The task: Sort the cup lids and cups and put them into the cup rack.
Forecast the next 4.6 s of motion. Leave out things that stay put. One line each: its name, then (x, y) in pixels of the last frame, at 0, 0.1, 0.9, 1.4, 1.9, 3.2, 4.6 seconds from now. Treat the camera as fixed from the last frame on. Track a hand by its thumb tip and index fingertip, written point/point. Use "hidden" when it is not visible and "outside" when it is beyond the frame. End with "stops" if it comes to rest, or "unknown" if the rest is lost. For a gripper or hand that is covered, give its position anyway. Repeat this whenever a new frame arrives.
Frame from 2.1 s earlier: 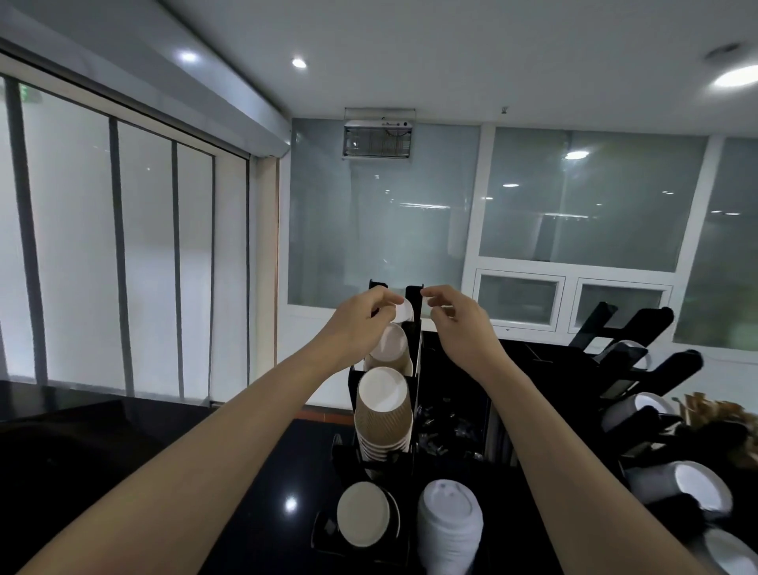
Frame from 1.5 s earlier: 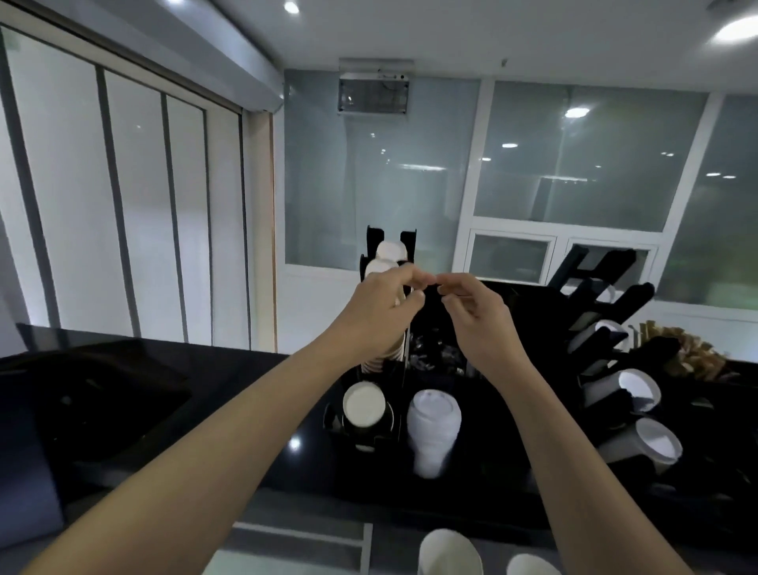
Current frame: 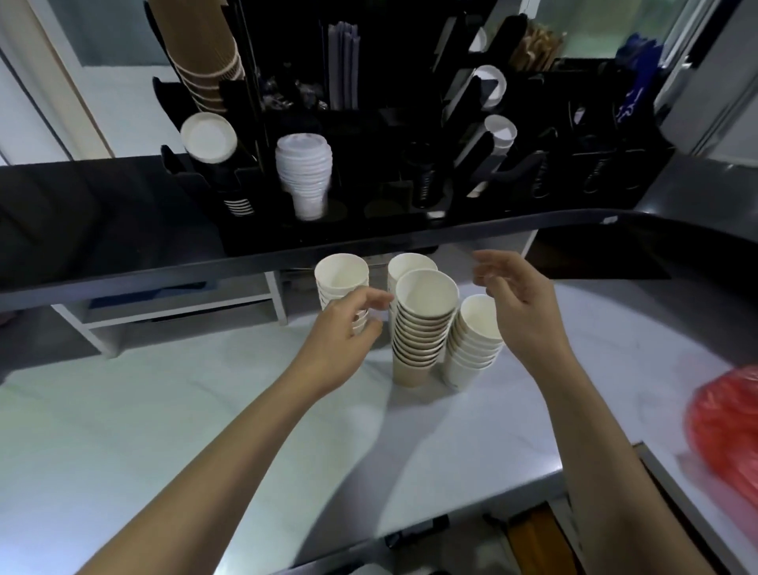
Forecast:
stack of four brown paper cups: (425, 303) (425, 303) (425, 306) (411, 312) (371, 323) (296, 300) outside
stack of three brown paper cups: (419, 340) (419, 340) (429, 340) (416, 350) (375, 362) (305, 379) hidden
stack of three brown paper cups: (412, 369) (412, 369) (432, 368) (420, 384) (379, 398) (303, 403) hidden
left hand: (375, 319)/(392, 302) (387, 333)/(396, 310) (444, 352)/(399, 303) (427, 357)/(387, 318) (385, 366)/(342, 330) (312, 375)/(282, 326) outside
right hand: (494, 280)/(474, 258) (504, 287)/(483, 265) (510, 306)/(490, 291) (470, 302)/(458, 281) (372, 365)/(378, 298) (297, 325)/(311, 254) (239, 108)/(272, 28)

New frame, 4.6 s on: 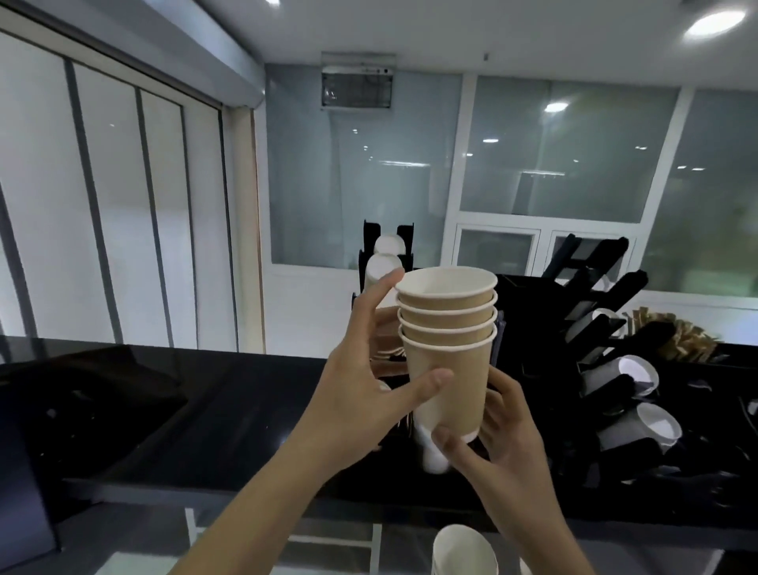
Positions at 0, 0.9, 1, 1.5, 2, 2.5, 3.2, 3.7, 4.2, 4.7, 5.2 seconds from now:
stack of four brown paper cups: (447, 350) (422, 198) (413, 189) (393, 206) (387, 220) (389, 230) stops
left hand: (451, 378)/(402, 272) (355, 217)/(396, 182) (348, 213)/(384, 180) (356, 223)/(380, 185) (355, 236)/(374, 199) (358, 249)/(375, 214) (361, 248)/(375, 225) (365, 261)/(387, 242) (367, 352)/(394, 330) (382, 511)/(408, 487) outside
right hand: (428, 436)/(464, 371) (425, 209)/(458, 169) (416, 197)/(447, 156) (386, 195)/(401, 158) (382, 228)/(394, 192) (393, 245)/(396, 205) (415, 245)/(410, 221) (435, 267)/(429, 243) (456, 350)/(450, 326) (454, 521)/(445, 493) outside

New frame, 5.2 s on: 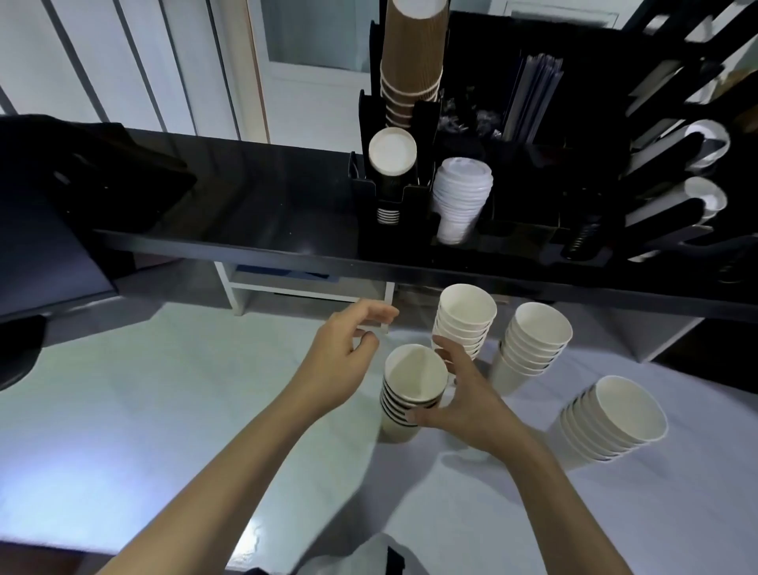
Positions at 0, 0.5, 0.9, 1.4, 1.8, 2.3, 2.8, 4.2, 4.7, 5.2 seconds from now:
stack of three brown paper cups: (415, 379) (415, 377) (426, 347) (444, 332) (440, 302) (507, 189) (551, 117) outside outside outside
stack of three brown paper cups: (400, 422) (403, 426) (398, 403) (399, 423) (400, 402) (408, 325) (391, 273) outside outside outside
left hand: (367, 333)/(396, 315) (358, 362)/(386, 342) (421, 390)/(403, 334) (426, 400)/(413, 345) (424, 368)/(405, 318) (431, 361)/(404, 283) (416, 314)/(380, 231) outside outside outside
right hand: (408, 421)/(431, 339) (405, 418)/(427, 359) (413, 387)/(431, 339) (444, 350)/(450, 313) (425, 353)/(438, 312) (472, 261)/(477, 228) (542, 195)/(561, 175) outside outside outside

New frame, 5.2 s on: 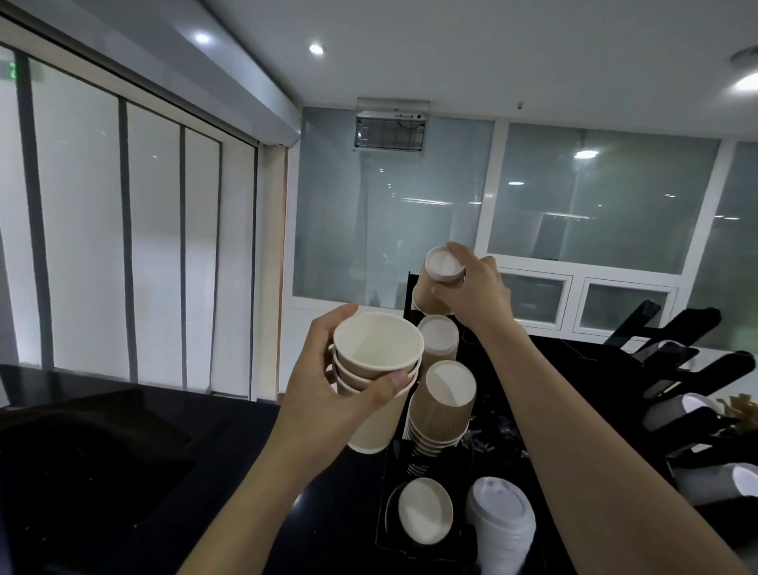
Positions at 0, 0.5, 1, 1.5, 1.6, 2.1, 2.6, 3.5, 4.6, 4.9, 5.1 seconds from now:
stack of three brown paper cups: (375, 377) (384, 315) (419, 280) (473, 292) (478, 295) (447, 315) (439, 330) stops
left hand: (405, 386)/(361, 308) (410, 314)/(364, 244) (415, 249)/(383, 220) (417, 280)/(421, 244) (416, 292)/(431, 265) (392, 342)/(417, 310) (404, 340)/(428, 304) (423, 337)/(448, 315) outside outside outside
right hand: (437, 286)/(448, 244) (455, 273)/(464, 244) (438, 334)/(452, 271) (486, 325)/(526, 271) (484, 320)/(529, 261) (445, 337)/(464, 269) (434, 356)/(445, 302) (497, 349)/(485, 323) outside outside outside

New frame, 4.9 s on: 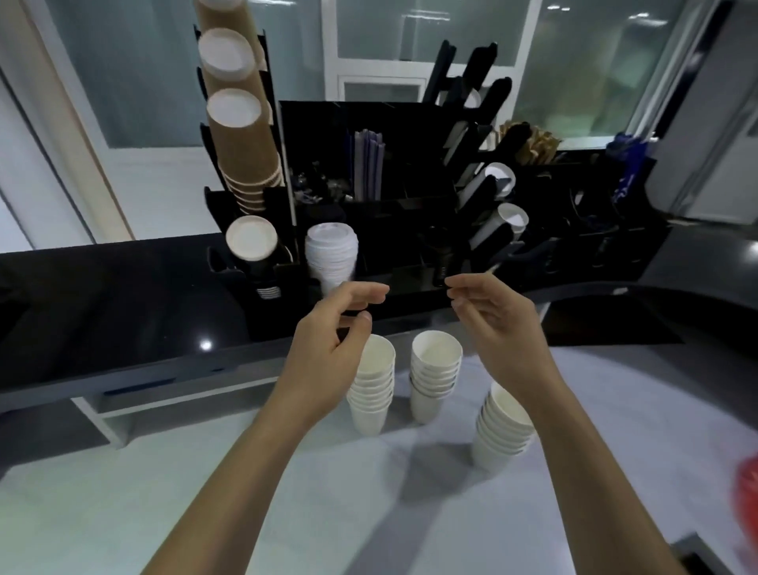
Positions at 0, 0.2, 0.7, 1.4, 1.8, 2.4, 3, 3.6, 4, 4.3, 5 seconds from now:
short stack of white paper cups with logo: (508, 411) (508, 411) (508, 411) (506, 411) (521, 396) (538, 363) (564, 321) (584, 236) (607, 197) (627, 192) (616, 199)
short stack of white paper cups: (493, 448) (493, 448) (493, 448) (508, 447) (523, 427) (540, 416) (603, 354) stops
left hand: (363, 315)/(388, 293) (405, 345)/(430, 326) (465, 385)/(487, 367) (543, 447)/(496, 400) (553, 426)/(512, 385) (551, 414)/(516, 376) (603, 339)/(574, 264) (622, 239)/(578, 193) (563, 209)/(550, 187) (567, 226)/(526, 217) (546, 238)/(526, 241)
right hand: (460, 300)/(449, 284) (503, 331)/(492, 312) (551, 363)/(541, 349) (545, 440)/(523, 371) (549, 425)/(537, 368) (560, 379)/(555, 326) (580, 327)/(576, 276) (608, 281)/(621, 237) (632, 233)/(668, 192) (651, 223)/(692, 189) (638, 229)/(674, 193)

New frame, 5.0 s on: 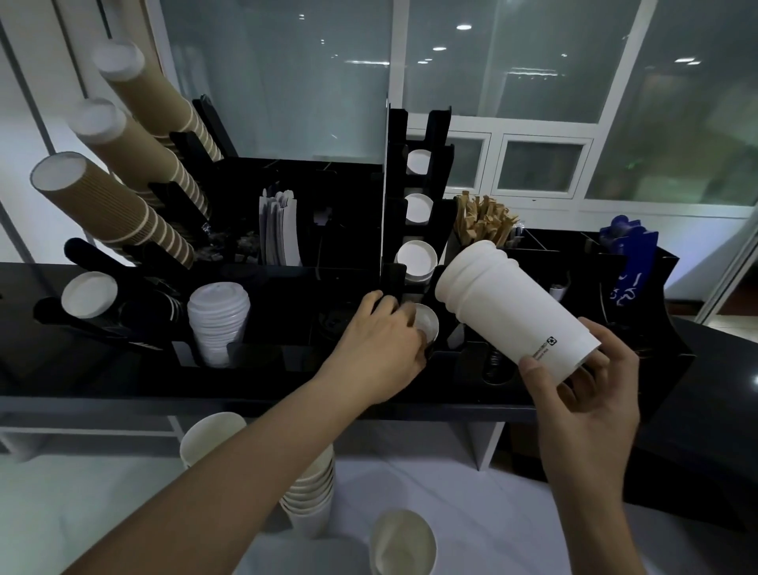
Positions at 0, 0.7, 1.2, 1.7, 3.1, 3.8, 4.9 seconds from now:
short stack of white paper cups with logo: (515, 312) (526, 315) (505, 306) (437, 304) (420, 327) stops
left hand: (428, 345)/(419, 341) (421, 344)/(421, 323) (397, 314)/(403, 301) (376, 300)/(403, 256) (376, 365)/(399, 328) (375, 503)/(389, 476) (398, 547)/(398, 502)
right hand: (524, 364)/(585, 322) (533, 369)/(598, 328) (514, 350)/(571, 298) (440, 329)/(450, 241) (433, 370)/(457, 306) (444, 513)/(438, 472) (400, 542)/(411, 494)

